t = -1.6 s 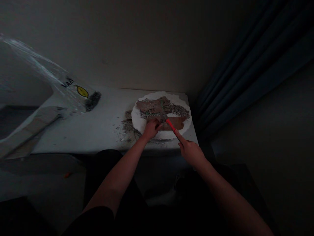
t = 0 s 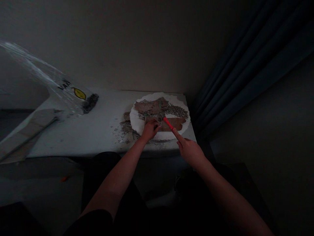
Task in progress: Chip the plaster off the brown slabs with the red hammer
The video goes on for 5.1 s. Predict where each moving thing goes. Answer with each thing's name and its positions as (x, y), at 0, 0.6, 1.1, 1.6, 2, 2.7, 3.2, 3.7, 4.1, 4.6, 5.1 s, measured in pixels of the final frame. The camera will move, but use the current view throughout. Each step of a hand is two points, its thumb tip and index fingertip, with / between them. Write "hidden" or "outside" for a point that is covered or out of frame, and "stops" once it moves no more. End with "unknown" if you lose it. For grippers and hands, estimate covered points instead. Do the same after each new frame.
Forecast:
red-handled hammer: (170, 126) (170, 127) (169, 126) (170, 129) (179, 125) (179, 126) (179, 125) (179, 125) (178, 123) (172, 124) (171, 124)
left hand: (160, 126)/(159, 128) (160, 127)/(159, 126) (162, 132)/(158, 123) (159, 128)/(155, 117) (137, 131)/(135, 129) (142, 121)/(142, 119) (161, 124)/(161, 124) stops
right hand: (178, 144)/(174, 129) (178, 145)/(174, 130) (177, 146)/(173, 130) (179, 146)/(174, 131) (185, 140)/(182, 128) (184, 140)/(182, 127) (184, 141)/(182, 127) (185, 141)/(182, 127) (184, 140)/(182, 127) (180, 143)/(176, 129) (180, 144)/(176, 130)

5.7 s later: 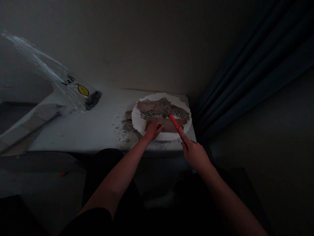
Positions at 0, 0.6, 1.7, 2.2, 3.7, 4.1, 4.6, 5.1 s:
red-handled hammer: (175, 123) (174, 125) (179, 129) (179, 128) (177, 129) (178, 129) (179, 129) (182, 128)
left hand: (163, 127)/(162, 128) (164, 129)/(162, 126) (135, 130)/(133, 128) unknown
right hand: (182, 145)/(179, 130) (181, 146)/(178, 131) (184, 144)/(182, 130) (184, 144)/(182, 130) (185, 146)/(182, 132) (187, 147)/(184, 133) (188, 147)/(184, 133) (189, 145)/(186, 132)

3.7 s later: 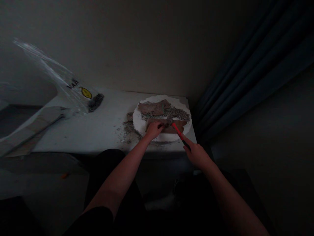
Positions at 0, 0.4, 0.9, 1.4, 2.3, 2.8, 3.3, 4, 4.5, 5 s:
red-handled hammer: (177, 130) (178, 130) (179, 130) (182, 129) (185, 131) (180, 127) (176, 128) (174, 127) (174, 132) (177, 127)
left hand: (163, 126)/(164, 127) (163, 127)/(164, 127) (163, 126)/(164, 127) (164, 125)/(164, 127) (164, 126)/(163, 127) (165, 127)/(164, 128) (164, 128)/(163, 129) (166, 129)/(165, 128) (156, 125)/(159, 121) (161, 126)/(162, 125)

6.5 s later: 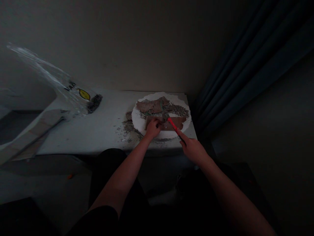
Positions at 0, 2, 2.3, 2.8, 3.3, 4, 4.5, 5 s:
red-handled hammer: (174, 126) (181, 125) stops
left hand: (159, 126)/(162, 125) (140, 137)/(140, 134) unknown
right hand: (181, 143)/(178, 129) (186, 139)/(184, 126) stops

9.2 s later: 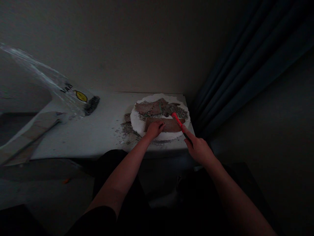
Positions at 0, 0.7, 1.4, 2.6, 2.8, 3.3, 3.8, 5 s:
red-handled hammer: (179, 123) (175, 127) (175, 126) (173, 127) (172, 131) (173, 129) (183, 126) (183, 126)
left hand: (165, 125)/(164, 128) (166, 126)/(164, 128) (165, 126)/(163, 127) (156, 128)/(160, 125) (156, 128)/(160, 125) (134, 119)/(136, 116) (136, 142)/(137, 142) (158, 127)/(159, 127)
right hand: (185, 141)/(183, 126) (184, 143)/(180, 129) (183, 144)/(179, 130) (181, 146)/(177, 131) (181, 149)/(176, 134) (182, 146)/(179, 132) (186, 138)/(186, 128) (186, 139)/(186, 128)

